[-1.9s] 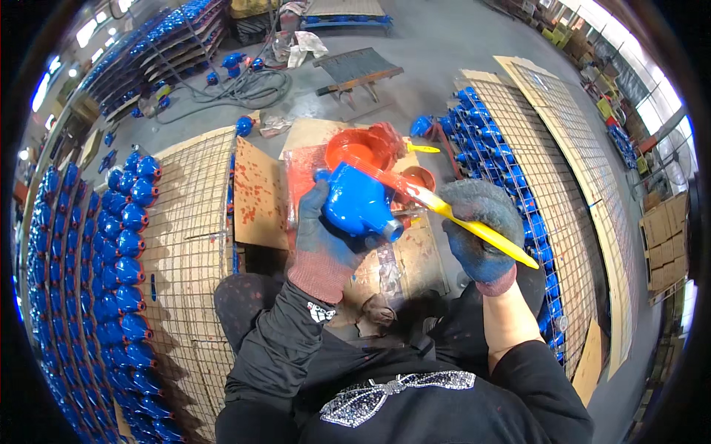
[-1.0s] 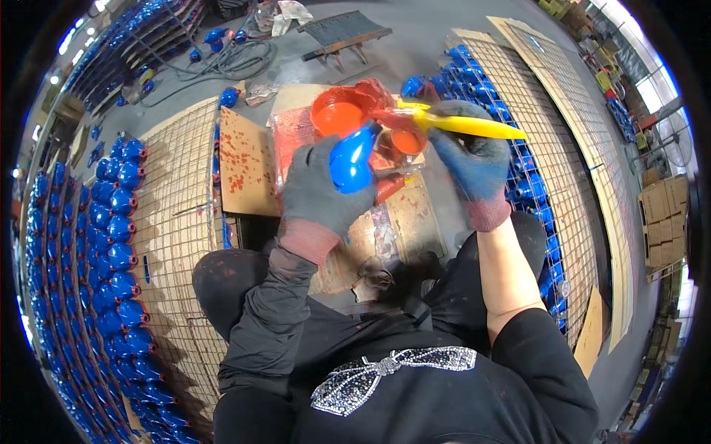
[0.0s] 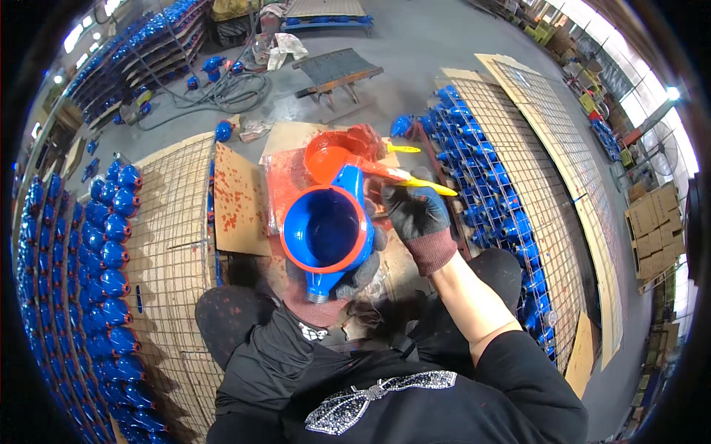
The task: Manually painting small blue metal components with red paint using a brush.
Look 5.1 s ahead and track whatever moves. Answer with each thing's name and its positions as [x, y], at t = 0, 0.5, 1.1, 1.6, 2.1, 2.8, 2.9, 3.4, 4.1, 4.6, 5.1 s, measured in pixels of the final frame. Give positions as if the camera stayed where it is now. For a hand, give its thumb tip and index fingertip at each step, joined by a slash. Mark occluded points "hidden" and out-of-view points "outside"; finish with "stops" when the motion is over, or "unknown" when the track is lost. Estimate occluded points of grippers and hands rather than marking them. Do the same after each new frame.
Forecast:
blue metal housing with red rim: [327, 230] [290, 181] [315, 195] [357, 220] [362, 217] [357, 223] [356, 217] [306, 193] [201, 322] outside outside
yellow-handled paintbrush: [409, 180] [367, 148] [376, 148] [418, 174] [432, 177] [412, 175] [411, 167] [380, 263] [404, 236] [353, 244] [360, 249]
left hand: [288, 215]/[366, 212] [234, 177]/[288, 157] [294, 177]/[306, 168] [363, 241]/[341, 194] [373, 217]/[346, 191] [311, 203]/[373, 201] [308, 193]/[371, 195] [273, 188]/[309, 169] [151, 340]/[177, 291] outside outside
right hand: [413, 189]/[412, 169] [348, 159]/[348, 150] [371, 161]/[369, 153] [403, 186]/[404, 170] [422, 187]/[425, 169] [415, 181]/[410, 168] [419, 181]/[411, 168] [378, 279]/[372, 268] [397, 236]/[392, 231] [356, 247]/[346, 245] [363, 252]/[355, 250]

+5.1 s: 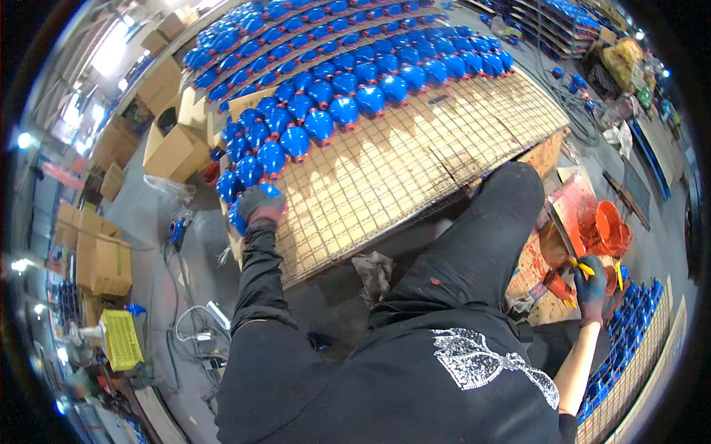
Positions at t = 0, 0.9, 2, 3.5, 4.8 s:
yellow-handled paintbrush: [582, 268] [615, 320] [620, 353] [612, 359] [610, 177]
blue metal housing: hidden hidden hidden [612, 424] [583, 442]
left hand: [276, 194]/[260, 192] [586, 207]/[587, 212] [608, 372]/[605, 379] [604, 384]/[600, 390] [603, 177]/[610, 188]
right hand: [579, 271]/[581, 263] [609, 324]/[622, 317] outside [606, 422]/[608, 422] [636, 399]/[637, 401]

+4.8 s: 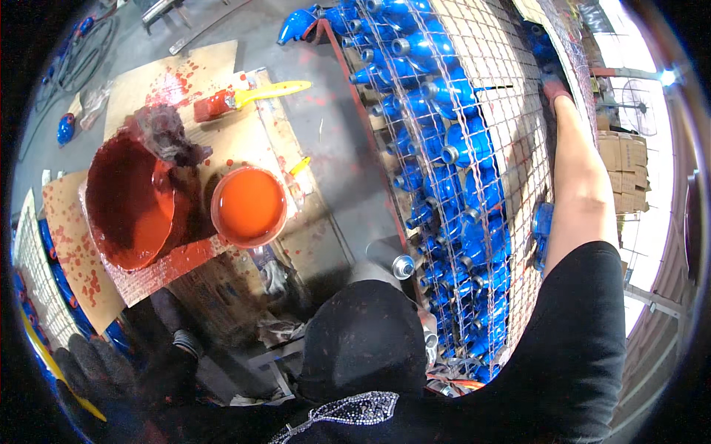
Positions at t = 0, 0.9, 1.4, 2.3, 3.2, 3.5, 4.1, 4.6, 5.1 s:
blue metal housing: [539, 44] [531, 132] [520, 87] stops
blue metal housing: hidden hidden hidden [518, 7] [500, 27] [495, 31] stops
right hand: [542, 78]/[544, 74] [546, 133]/[544, 98] [493, 33]/[512, 26] [512, 20]/[520, 21] [493, 53]/[494, 41] outside outside outside outside

